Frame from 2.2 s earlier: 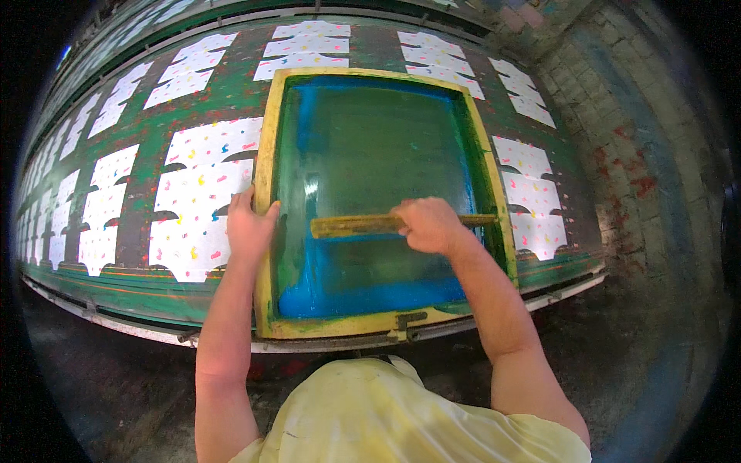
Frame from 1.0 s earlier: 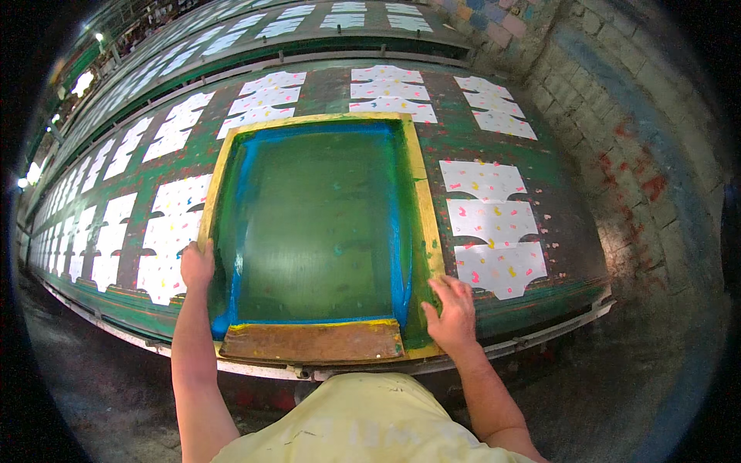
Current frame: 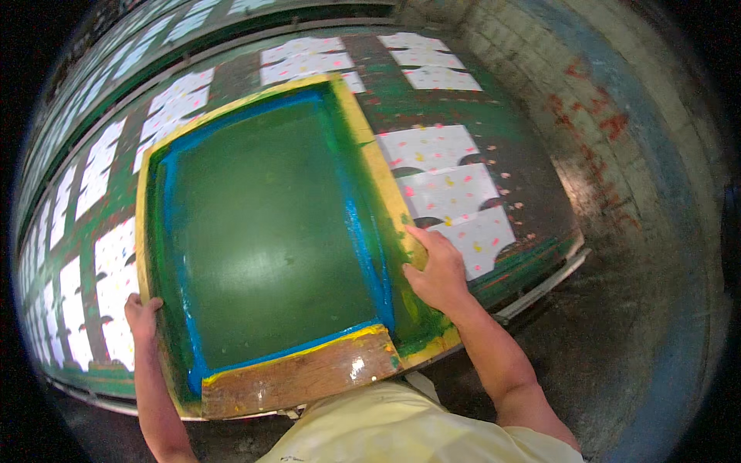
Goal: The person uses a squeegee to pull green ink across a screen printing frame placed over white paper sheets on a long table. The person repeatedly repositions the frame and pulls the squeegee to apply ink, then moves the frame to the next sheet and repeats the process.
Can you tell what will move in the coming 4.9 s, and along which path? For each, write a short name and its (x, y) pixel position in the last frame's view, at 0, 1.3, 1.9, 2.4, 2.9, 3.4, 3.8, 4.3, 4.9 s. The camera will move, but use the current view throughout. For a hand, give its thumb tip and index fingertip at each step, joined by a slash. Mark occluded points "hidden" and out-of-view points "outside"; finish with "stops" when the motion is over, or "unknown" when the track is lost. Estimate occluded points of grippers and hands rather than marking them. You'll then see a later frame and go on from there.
yellow wooden screen printing frame: (278, 237) (450, 192) (427, 202) (436, 203) (437, 204) (429, 187) (415, 199) (417, 193) (435, 197)
wooden squeegee: (303, 375) (484, 302) (491, 296) (489, 289) (491, 301) (468, 239) (412, 116) (404, 99) (474, 242)
left hand: (158, 302)/(151, 299) (319, 259)/(305, 258) (328, 264)/(302, 242) (344, 259)/(312, 231) (345, 258)/(310, 233) (346, 270)/(312, 242) (346, 269)/(326, 248) (346, 262)/(331, 243) (345, 241)/(316, 235)
right hand: (410, 266)/(412, 227) (532, 225)/(536, 199) (512, 306)/(502, 293) (503, 290)/(486, 284) (504, 304)/(487, 296) (479, 242)/(460, 232) (423, 118)/(404, 111) (412, 106)/(402, 96) (482, 250)/(472, 237)

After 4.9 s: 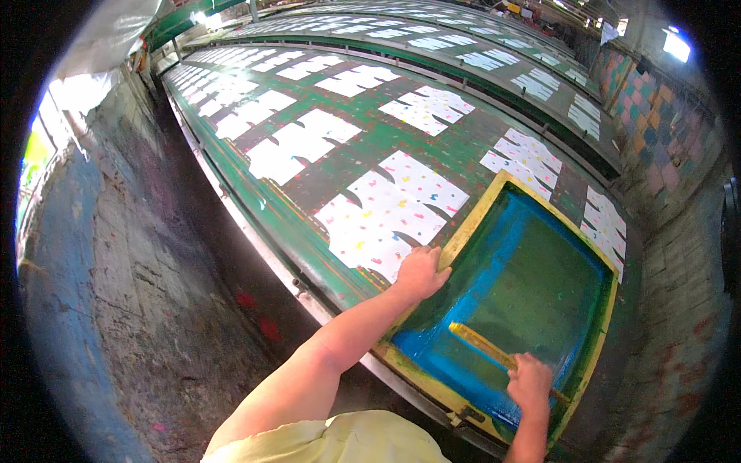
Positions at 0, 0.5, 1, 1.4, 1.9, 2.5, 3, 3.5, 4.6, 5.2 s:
yellow wooden screen printing frame: (521, 307) (527, 311) (526, 313) (519, 312) (560, 331) (593, 397) (584, 400) (616, 386) (654, 220) (631, 164)
wooden squeegee: (512, 363) (477, 393) (467, 400) (462, 404) (483, 422) outside outside (589, 462) (655, 282) (645, 213)
left hand: (447, 270)/(437, 250) (448, 266)/(432, 254) (440, 262)/(413, 257) (436, 265)/(410, 258) (456, 271)/(430, 259) (507, 382)/(500, 360) (479, 409)/(474, 395) (524, 440)/(518, 431) (621, 199)/(612, 205) (596, 158)/(592, 166)
right hand: (510, 374)/(514, 359) (480, 419)/(493, 396) (567, 405)/(582, 386) (581, 405)/(580, 390) (587, 417)/(601, 400) (598, 454)/(614, 436) (600, 448)/(613, 428) (629, 417)/(638, 395) (671, 267)/(672, 257) (658, 196)/(655, 188)

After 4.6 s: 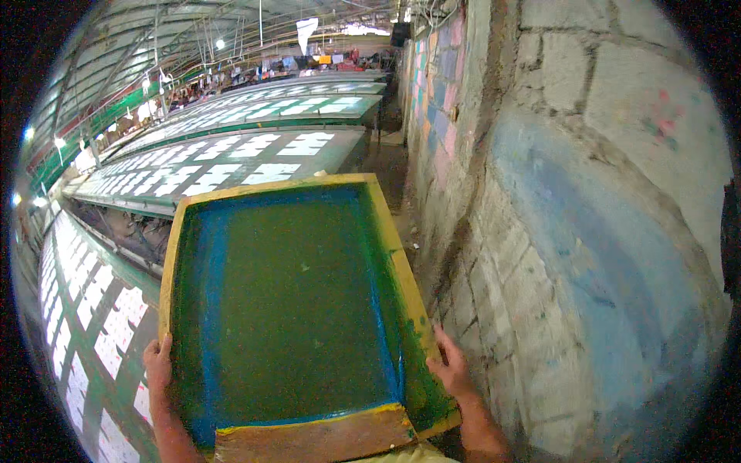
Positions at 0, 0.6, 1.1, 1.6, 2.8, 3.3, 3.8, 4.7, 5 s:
yellow wooden screen printing frame: (292, 310) (298, 207) (333, 146) (340, 119) (341, 120) (353, 139) (327, 145) (310, 144) (308, 145)
wooden squeegee: (315, 439) (332, 281) (349, 191) (361, 149) (380, 113) (376, 117) (343, 125) (322, 126) (321, 127)
left hand: (164, 337)/(165, 348) (191, 266)/(193, 279) (258, 171)/(245, 177) (288, 139)/(285, 147) (364, 138)/(364, 146) (422, 154)/(426, 158) (384, 151)/(391, 155) (351, 145)/(354, 148) (353, 149)/(356, 151)
right hand: (422, 360)/(440, 323) (385, 214)/(389, 198) (390, 154)/(401, 143) (389, 121)/(393, 117) (355, 112)/(343, 111) (340, 121)/(328, 126) (300, 136)/(296, 141) (279, 137)/(276, 144) (280, 136)/(275, 143)

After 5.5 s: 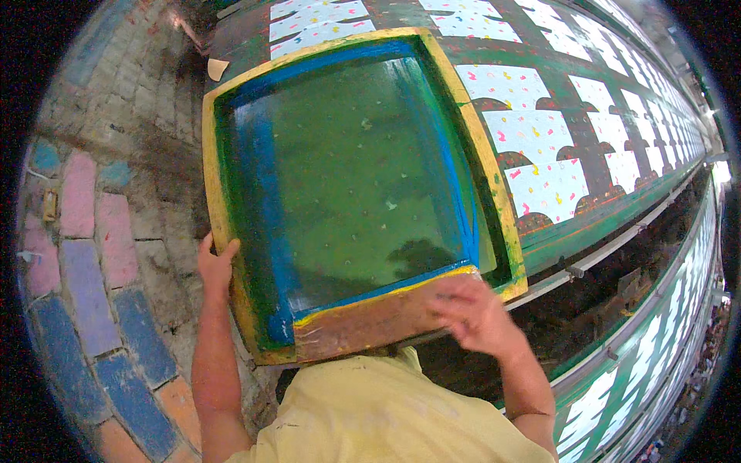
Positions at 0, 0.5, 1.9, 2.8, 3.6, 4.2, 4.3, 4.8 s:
yellow wooden screen printing frame: (357, 189) (350, 186) (335, 174) (345, 183) (355, 174) (354, 184) (356, 186) (370, 175)
wooden squeegee: (391, 316) (387, 304) (328, 73) (359, 181) (388, 310) (386, 311) (388, 313) (397, 316)
left hand: (234, 243)/(220, 230) (241, 220)/(224, 202) (234, 221)/(217, 218) (234, 211)/(216, 207) (236, 215)/(224, 227) (230, 222)/(217, 235) (233, 225)/(220, 236) (228, 225)/(219, 226)
right hand: (441, 320)/(432, 304) (398, 315)/(373, 296) (333, 78)/(319, 71) (368, 185)/(353, 178) (388, 339)/(379, 308) (487, 230)/(502, 191) (489, 224)/(504, 184) (506, 216)/(510, 181)

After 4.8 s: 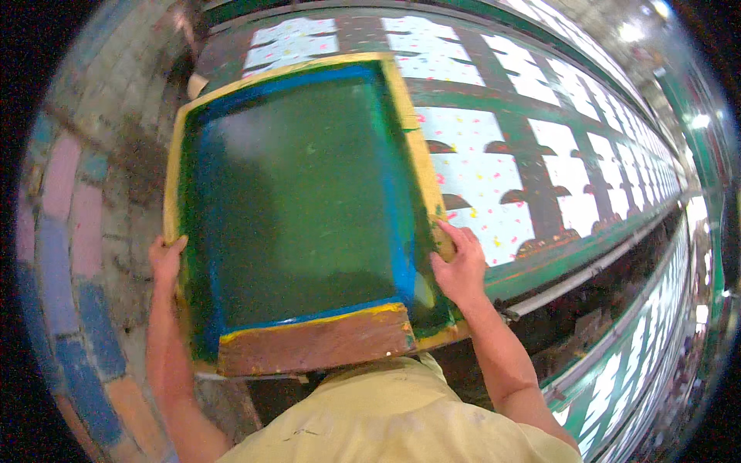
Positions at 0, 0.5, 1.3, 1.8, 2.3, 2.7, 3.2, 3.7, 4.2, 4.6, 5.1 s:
yellow wooden screen printing frame: (307, 208) (414, 185) (475, 192) (455, 195) (460, 199) (465, 197) (461, 190) (449, 183) (451, 180) (461, 190) (471, 192)
wooden squeegee: (317, 343) (438, 312) (501, 293) (503, 293) (500, 283) (502, 292) (485, 220) (455, 102) (456, 91) (482, 175) (498, 279)
left hand: (183, 237)/(175, 238) (265, 204)/(252, 207) (353, 206)/(338, 215) (357, 238)/(339, 215) (362, 240)/(339, 210) (369, 237)/(339, 214) (368, 234)/(341, 220) (362, 244)/(336, 233) (363, 244)/(343, 232) (360, 231)/(340, 218) (365, 221)/(339, 209)
right hand: (435, 256)/(440, 223) (516, 234)/(525, 206) (548, 229)/(554, 206) (537, 279)/(538, 254) (508, 287)/(494, 275) (517, 300)/(502, 285) (499, 229)/(484, 215) (460, 107)/(447, 97) (461, 95)/(449, 89) (488, 180)/(478, 173) (503, 290)/(492, 274)

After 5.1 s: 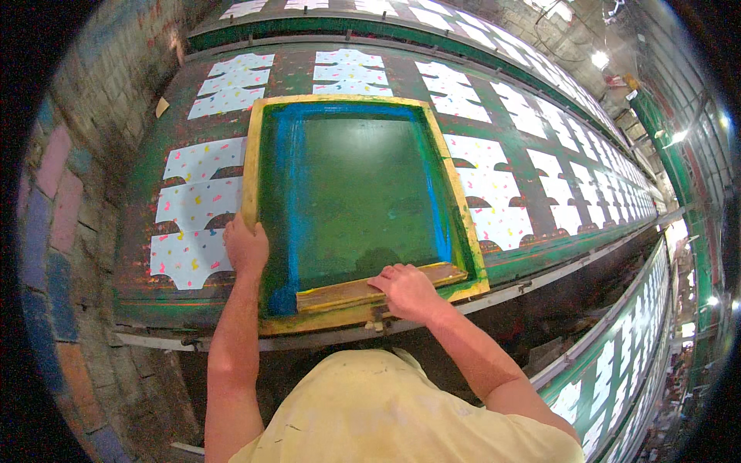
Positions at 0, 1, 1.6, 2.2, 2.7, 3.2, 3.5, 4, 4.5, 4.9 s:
yellow wooden screen printing frame: (361, 203) (363, 200) (386, 192) (472, 194) (486, 198) (467, 205) (474, 204) (479, 195) (483, 191) (476, 190)
wooden squeegee: (382, 287) (380, 301) (407, 291) (505, 273) (517, 270) (524, 265) (522, 262) (519, 265) (502, 226) (476, 151)
left hand: (257, 225)/(238, 213) (245, 230)/(227, 239) (246, 236)/(237, 233) (381, 223)/(370, 220) (400, 225)/(390, 223) (409, 231)/(396, 216) (413, 233)/(400, 211) (422, 227)/(406, 208) (424, 219)/(408, 209) (418, 229)/(403, 214)
right hand: (388, 299)/(374, 282) (455, 244)/(466, 215) (476, 229)/(480, 203) (535, 229)/(537, 211) (541, 230)/(543, 213) (540, 257)/(539, 242) (531, 273)/(524, 264) (528, 270)/(518, 263) (510, 233)/(500, 222) (480, 154)/(471, 147)

